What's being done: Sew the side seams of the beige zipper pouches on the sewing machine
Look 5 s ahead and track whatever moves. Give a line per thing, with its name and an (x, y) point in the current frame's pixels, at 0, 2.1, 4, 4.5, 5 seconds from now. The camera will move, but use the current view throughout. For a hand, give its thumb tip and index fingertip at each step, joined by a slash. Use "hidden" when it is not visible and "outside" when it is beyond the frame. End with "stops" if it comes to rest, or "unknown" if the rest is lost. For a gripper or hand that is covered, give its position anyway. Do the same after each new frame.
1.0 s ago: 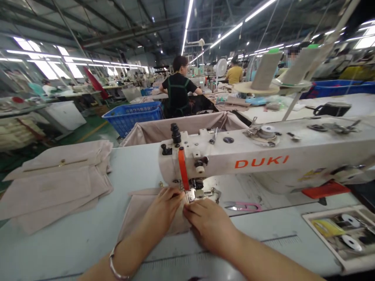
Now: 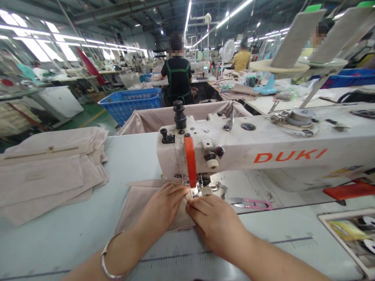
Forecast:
beige zipper pouch: (157, 208) (157, 193) (165, 223) (166, 233) (168, 244)
left hand: (182, 196)/(191, 191) (185, 211)/(194, 214) (183, 208)/(195, 202) (136, 231)/(149, 221) outside
right hand: (195, 218)/(186, 211) (203, 217)/(194, 218) (203, 209)/(192, 206) (200, 224)/(191, 218) outside

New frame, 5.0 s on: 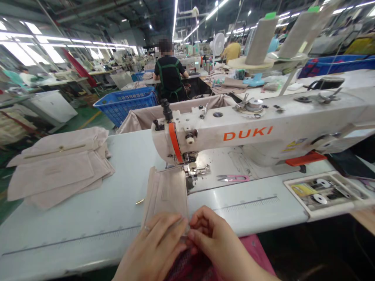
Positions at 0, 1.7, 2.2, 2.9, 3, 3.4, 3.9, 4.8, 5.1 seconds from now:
beige zipper pouch: (166, 206) (153, 151) (148, 139) (149, 138) (150, 138) (146, 144) (153, 157) (144, 144) (150, 138)
right hand: (189, 237)/(193, 230) (190, 201)/(184, 205) (190, 194)/(181, 188) (191, 182)/(184, 178) (191, 181)/(183, 177) (191, 181)/(184, 180) (194, 190)/(188, 194) (196, 183)/(183, 180) (196, 174)/(197, 179)

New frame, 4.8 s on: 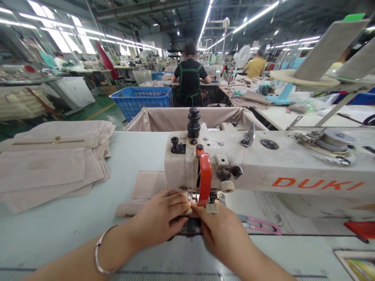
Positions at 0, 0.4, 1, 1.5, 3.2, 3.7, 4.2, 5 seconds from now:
beige zipper pouch: (152, 195) (168, 193) (157, 188) (157, 186) hidden hidden hidden hidden
beige zipper pouch: (46, 158) (46, 158) (46, 158) (46, 158) (46, 158) (44, 156) (74, 256) outside
left hand: (187, 216)/(195, 210) (183, 211)/(190, 211) (186, 199)/(191, 202) (184, 199)/(190, 201) outside (36, 165)/(41, 156) (114, 259)/(124, 223) outside/(121, 264)
right hand: (207, 220)/(190, 210) (209, 207)/(210, 215) (200, 208)/(192, 206) (201, 206)/(192, 205) unknown

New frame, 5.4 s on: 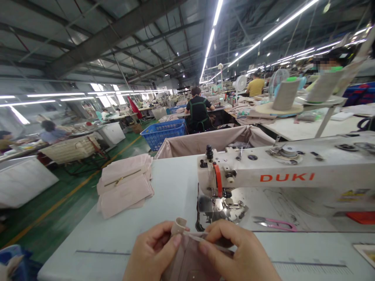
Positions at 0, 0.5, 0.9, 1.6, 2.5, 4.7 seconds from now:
beige zipper pouch: (187, 256) (185, 269) (183, 215) (190, 217) (192, 215) (191, 203)
left hand: (182, 234)/(185, 231) (191, 253)/(187, 261) (202, 198)/(203, 199) (209, 210)/(218, 207) (210, 209)/(215, 206) (213, 219)/(219, 224)

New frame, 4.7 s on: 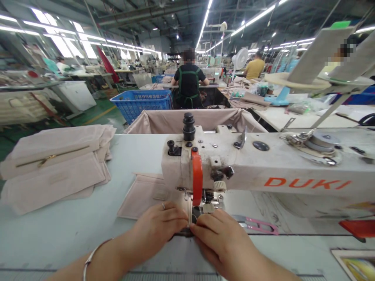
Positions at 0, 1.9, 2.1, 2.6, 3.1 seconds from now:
beige zipper pouch: (155, 200) (161, 242) (164, 246) (168, 245) (166, 253)
left hand: (182, 222)/(190, 227) (179, 215)/(186, 223) (185, 222)/(190, 227) (138, 224)/(146, 212) outside
right hand: (200, 236)/(190, 234) (201, 231)/(188, 221) (200, 232)/(190, 229) (201, 274)/(195, 264) outside

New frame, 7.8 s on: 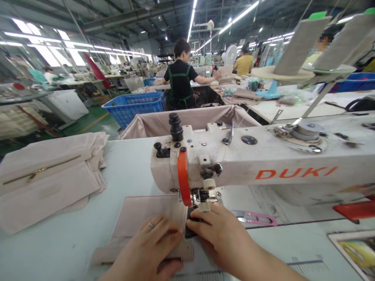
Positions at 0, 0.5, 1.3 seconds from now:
beige zipper pouch: (146, 229) (149, 238) (151, 209)
left hand: (177, 261)/(186, 238) (189, 264)/(194, 252) (185, 221)/(195, 219)
right hand: (198, 231)/(185, 226) (199, 236)/(188, 232) (207, 222)/(190, 216)

